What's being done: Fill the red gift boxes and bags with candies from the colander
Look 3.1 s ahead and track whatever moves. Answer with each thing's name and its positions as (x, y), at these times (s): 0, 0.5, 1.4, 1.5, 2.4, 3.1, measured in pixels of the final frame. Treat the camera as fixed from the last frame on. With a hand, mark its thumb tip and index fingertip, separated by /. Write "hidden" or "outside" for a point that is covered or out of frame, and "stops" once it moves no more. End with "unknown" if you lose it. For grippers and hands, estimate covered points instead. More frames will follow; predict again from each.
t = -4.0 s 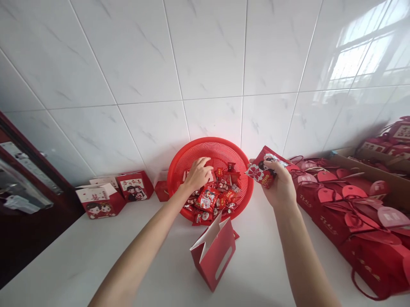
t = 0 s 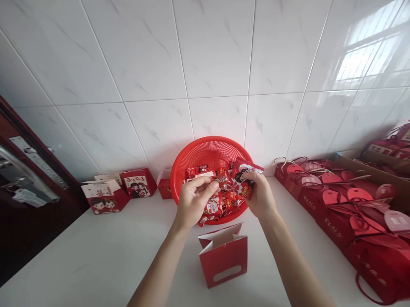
bunch of red candy packets: (245, 175) (236, 177) (246, 174) (247, 174) (242, 176) (238, 177)
left hand: (221, 183)/(218, 189) (218, 179)/(215, 173) (201, 230)/(202, 218) (198, 227)/(203, 218) (204, 186)/(203, 189) (207, 187)/(206, 181)
right hand: (242, 175)/(243, 173) (222, 176)/(225, 168) (235, 171)/(237, 165) (236, 170)/(238, 165) (229, 176)/(230, 170) (225, 177)/(232, 177)

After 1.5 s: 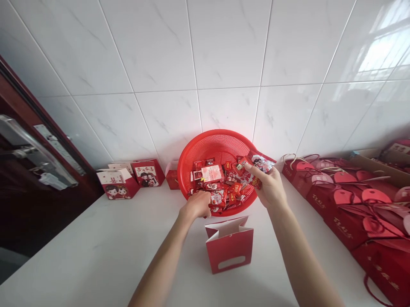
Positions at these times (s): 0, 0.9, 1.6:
bunch of red candy packets: (256, 167) (250, 169) (245, 171)
left hand: (204, 217)/(209, 209) (211, 178)/(210, 181) (214, 179)/(213, 173)
right hand: (245, 163)/(247, 158) (237, 169)/(237, 163) (232, 170)/(239, 170)

